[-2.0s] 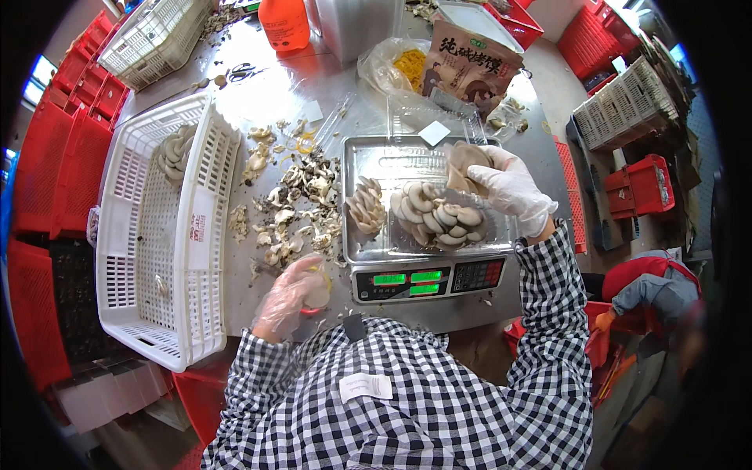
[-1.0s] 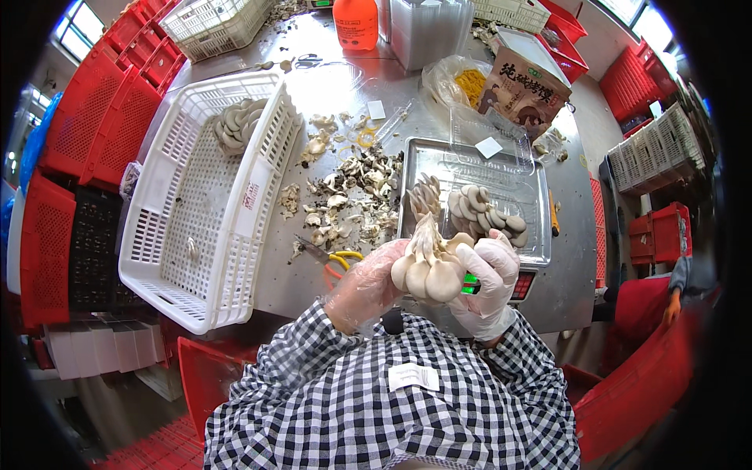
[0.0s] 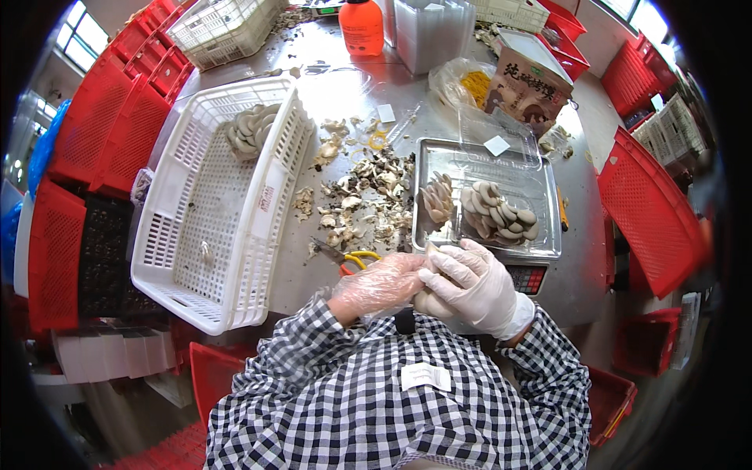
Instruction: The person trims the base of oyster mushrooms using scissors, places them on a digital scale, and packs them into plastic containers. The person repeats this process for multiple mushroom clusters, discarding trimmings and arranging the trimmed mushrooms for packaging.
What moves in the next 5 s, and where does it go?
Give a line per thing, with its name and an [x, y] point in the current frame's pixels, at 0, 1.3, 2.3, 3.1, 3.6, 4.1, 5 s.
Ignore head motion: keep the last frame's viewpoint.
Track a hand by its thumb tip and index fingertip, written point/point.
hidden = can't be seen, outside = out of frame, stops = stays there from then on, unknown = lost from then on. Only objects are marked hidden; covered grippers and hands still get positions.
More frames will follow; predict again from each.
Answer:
small pale oyster mushroom cluster: [432, 282] [514, 197] [513, 187] [575, 194] [547, 179] [526, 193] [522, 197]
small brownish oyster mushroom cluster: [437, 200] [437, 200] [419, 184] [517, 191] [512, 186] [503, 188] [501, 192]
left hand: [431, 274]/[440, 269] [396, 256]/[395, 233] [418, 202]/[419, 166] [527, 180]/[533, 152] [502, 183]/[508, 177] [492, 186]/[504, 181] [450, 106]/[479, 132]
right hand: [425, 296]/[426, 274] [518, 207]/[518, 184] [535, 209]/[526, 188] [598, 194]/[572, 179] [551, 189]/[550, 162] [538, 211]/[538, 176] [586, 189]/[572, 178]

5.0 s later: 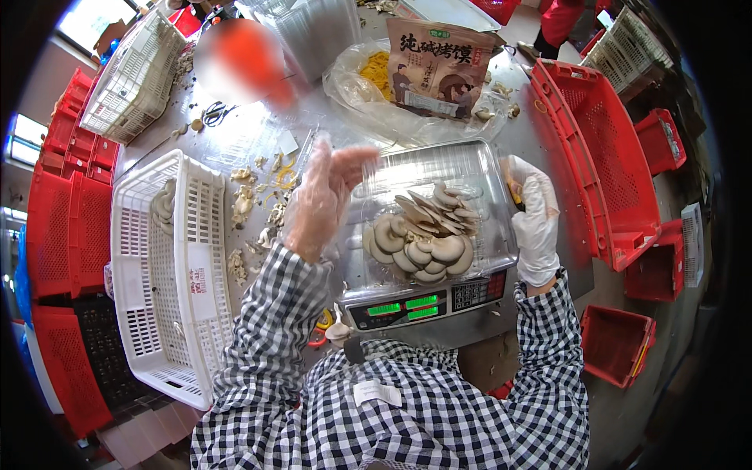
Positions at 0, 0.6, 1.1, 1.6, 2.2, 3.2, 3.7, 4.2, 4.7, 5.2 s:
medium grey oyster mushroom cluster: [418, 249] [418, 249] [412, 246] [420, 249] [408, 252] [408, 252] [406, 252] [458, 215] [618, 179] hidden
clear plastic clamshell container with label: [421, 221] [421, 236] [416, 241] [416, 230] [408, 232] [408, 232] [400, 234] [446, 190] [620, 178] [547, 148]
yellow rubber band: hidden hidden hidden hidden [239, 182] [412, 115] [402, 230] hidden hidden hidden
left hand: [319, 142]/[371, 151] [363, 269]/[354, 251] [381, 276]/[375, 271] [264, 206]/[262, 206] [235, 188]/[231, 191] [328, 96]/[336, 131] [358, 241]/[354, 236] [390, 197]/[364, 151] [436, 188]/[430, 172] [422, 186]/[419, 174]
right hand: [529, 178]/[510, 164] [481, 268]/[486, 240] [483, 264]/[475, 272] [495, 182]/[486, 197] [514, 167]/[508, 170] [457, 128]/[486, 157] [437, 237]/[437, 239] [470, 202]/[447, 174] [629, 183]/[634, 183] [543, 181]/[545, 171]

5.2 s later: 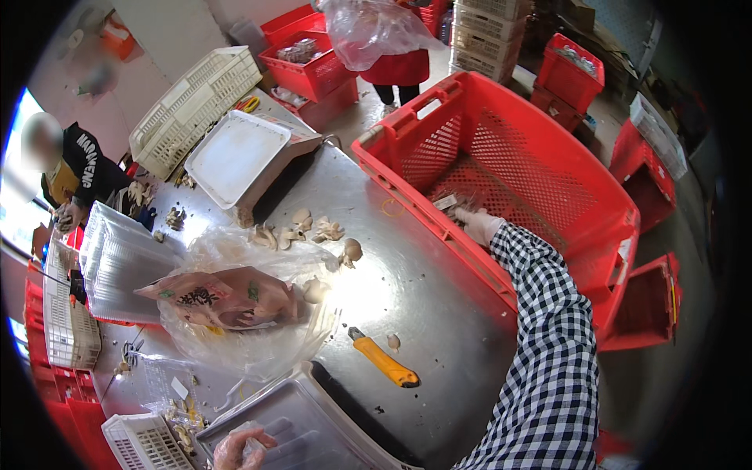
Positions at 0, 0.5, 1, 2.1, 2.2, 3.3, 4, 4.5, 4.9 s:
clear plastic clamshell container with label: [165, 385] [165, 385] [165, 385] [165, 385] [165, 385] [249, 444] [275, 464] [284, 455] [291, 448]
left hand: [260, 448]/[259, 427] [285, 451]/[282, 424] outside outside outside outside [137, 438]/[146, 430] [132, 421]/[146, 415] [127, 423]/[142, 415]
right hand: [471, 248]/[470, 230] [462, 234]/[455, 228] [407, 207]/[407, 198] [201, 361]/[207, 359] [197, 367]/[204, 364] [248, 433]/[242, 439] [215, 425]/[209, 423] [137, 443]/[135, 444] [152, 443]/[144, 432]

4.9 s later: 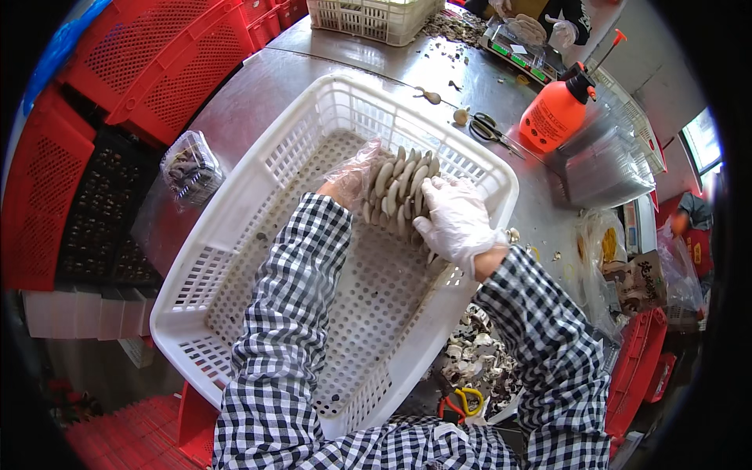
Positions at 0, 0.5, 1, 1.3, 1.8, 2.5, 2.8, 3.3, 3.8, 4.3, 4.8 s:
large oyster mushroom cluster: [399, 188] [362, 182] [558, 345] [562, 389] [476, 385] [431, 390] [434, 388] [442, 401] [441, 391] [449, 394] [467, 411]
scissors with red and yellow handles: [457, 401] [457, 401] [457, 401] [457, 401] [457, 401] [467, 397] [510, 431] [513, 437] [507, 439] [510, 434] [507, 428]
left hand: [381, 137]/[408, 162] [306, 154]/[346, 147] [554, 334]/[544, 259] [545, 430]/[552, 360] [426, 374]/[450, 343] [409, 385]/[414, 349] [399, 390]/[405, 355] [420, 393]/[440, 365] [414, 398]/[436, 371] [420, 414]/[430, 373] [453, 393]/[483, 425]
right hand: [424, 218]/[429, 194] [384, 249]/[372, 192] [589, 329]/[558, 291] [586, 385]/[565, 343] [530, 414]/[539, 375] [462, 406]/[468, 374] [488, 437]/[500, 404] [499, 438]/[519, 416] [498, 436]/[513, 422] [492, 439]/[516, 413] [491, 428]/[516, 409]

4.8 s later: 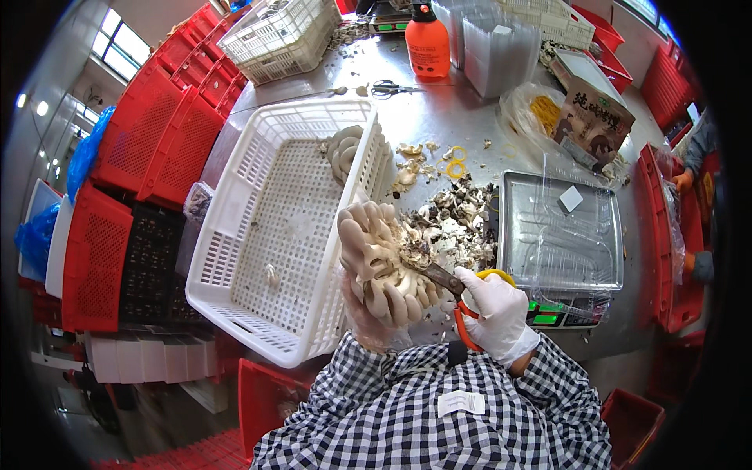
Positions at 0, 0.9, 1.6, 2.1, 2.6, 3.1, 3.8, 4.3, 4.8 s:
large oyster mushroom cluster: [383, 263] [396, 276] [391, 277] [391, 278] [375, 288] [388, 282] [393, 274] [397, 276] [404, 273]
scissors with red and yellow handles: [462, 290] [482, 282] [463, 299] [459, 305] [463, 286] [458, 237] stops
left hand: [395, 272]/[406, 275] [357, 281]/[388, 268] [373, 300]/[384, 279] [371, 299]/[382, 282] [351, 283]/[375, 268] [348, 270]/[381, 256] [371, 262]/[391, 243] [357, 274]/[385, 253] [367, 264]/[390, 250]
right hand: [460, 306]/[460, 266] [472, 303]/[478, 255] [453, 314]/[461, 281] [443, 315]/[451, 287] [454, 298]/[472, 274] [430, 278]/[429, 257] [470, 254]/[474, 255] [423, 276]/[430, 262] [427, 288]/[433, 281]

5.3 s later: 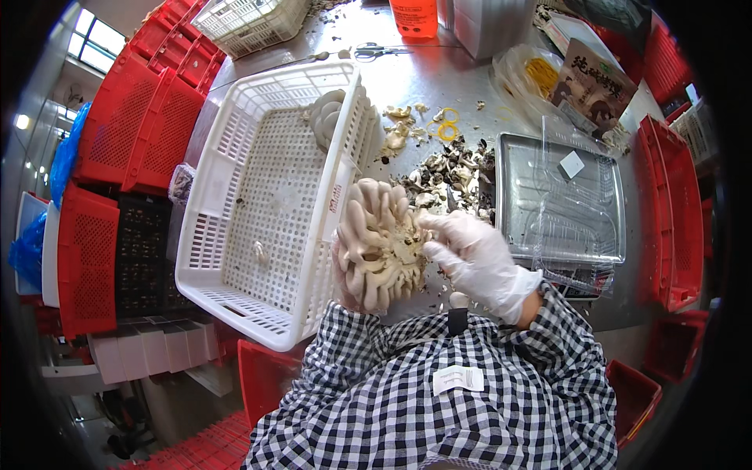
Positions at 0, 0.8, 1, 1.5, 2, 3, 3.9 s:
large oyster mushroom cluster: [381, 246] [391, 249] [396, 252] [394, 245] [390, 240] [376, 237] [385, 235]
left hand: [349, 243]/[366, 218] [354, 241]/[381, 223] [354, 237]/[390, 227] [347, 239]/[378, 218] [356, 247]/[375, 225] [383, 270]/[378, 249] [337, 248]/[370, 234]
right hand: [432, 248]/[425, 223] [428, 245]/[424, 234] [435, 255]/[433, 247] [421, 249]/[425, 241] [412, 246]/[418, 241] [423, 266]/[420, 250] [446, 228]/[449, 224]

